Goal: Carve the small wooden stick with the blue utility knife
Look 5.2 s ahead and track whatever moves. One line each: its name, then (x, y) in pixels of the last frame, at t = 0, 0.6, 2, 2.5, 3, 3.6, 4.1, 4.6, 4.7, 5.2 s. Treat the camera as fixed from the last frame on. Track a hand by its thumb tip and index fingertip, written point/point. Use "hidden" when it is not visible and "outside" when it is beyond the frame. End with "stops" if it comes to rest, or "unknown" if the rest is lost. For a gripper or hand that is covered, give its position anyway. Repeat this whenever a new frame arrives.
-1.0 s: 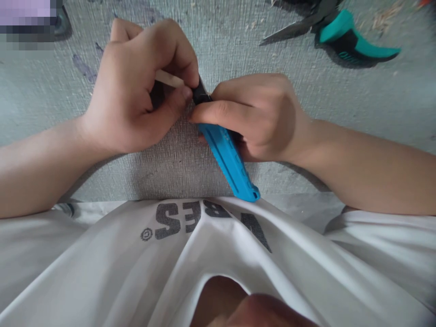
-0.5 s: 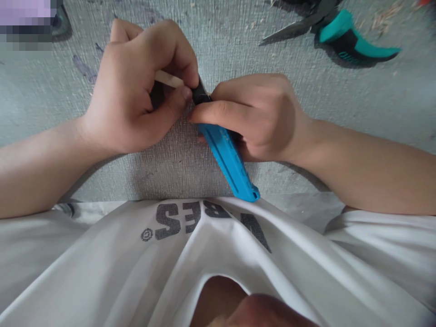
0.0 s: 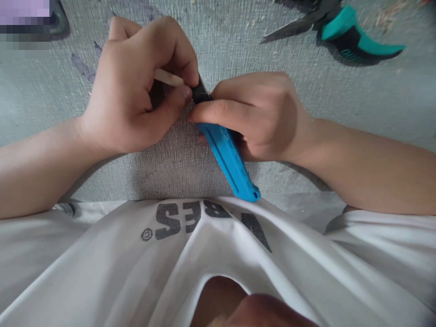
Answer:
left hand: (187, 97)/(185, 80) (181, 95)/(185, 79) (174, 94)/(191, 86) unknown
right hand: (203, 124)/(186, 110) (210, 125)/(191, 111) (208, 127)/(185, 113) (210, 128)/(187, 110) (202, 127)/(180, 112) (211, 124)/(187, 109) (219, 99)/(187, 108) (207, 117)/(180, 110) (206, 124)/(184, 110) (208, 126)/(190, 113)

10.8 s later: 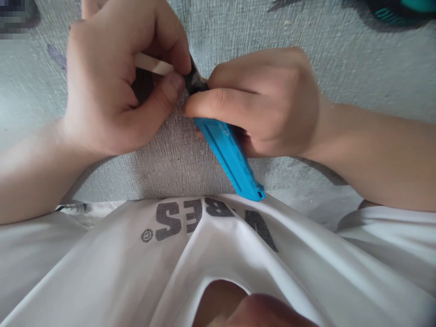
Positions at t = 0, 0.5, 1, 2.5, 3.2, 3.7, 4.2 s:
left hand: (178, 86)/(178, 73) (176, 86)/(181, 74) (175, 92)/(176, 72) (185, 91)/(174, 70) (175, 95)/(175, 73) (170, 96)/(176, 71) (173, 93)/(178, 70)
right hand: (202, 115)/(186, 104) (203, 116)/(184, 102) (205, 118)/(186, 104) (203, 119)/(181, 102) (200, 119)/(173, 105) (202, 123)/(180, 102) (204, 120)/(181, 106)

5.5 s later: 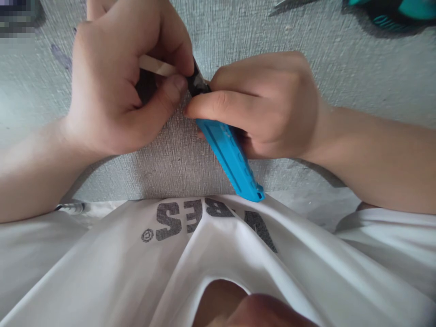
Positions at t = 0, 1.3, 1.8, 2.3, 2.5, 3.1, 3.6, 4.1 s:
right hand: (204, 119)/(184, 101) (209, 115)/(179, 105) (208, 110)/(183, 106) (206, 116)/(183, 102) (206, 119)/(186, 104) (205, 122)/(186, 108) (207, 120)/(184, 104) (203, 121)/(184, 105)

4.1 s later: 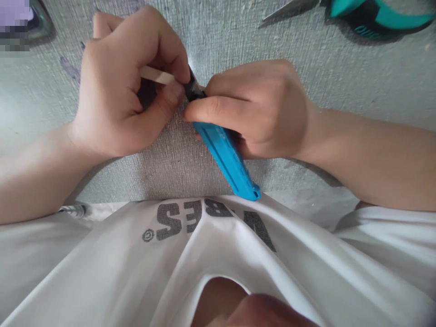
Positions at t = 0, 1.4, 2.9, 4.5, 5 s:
left hand: (174, 95)/(175, 78) (176, 94)/(175, 80) (174, 92)/(177, 79) (177, 96)/(179, 81) (173, 100)/(185, 86)

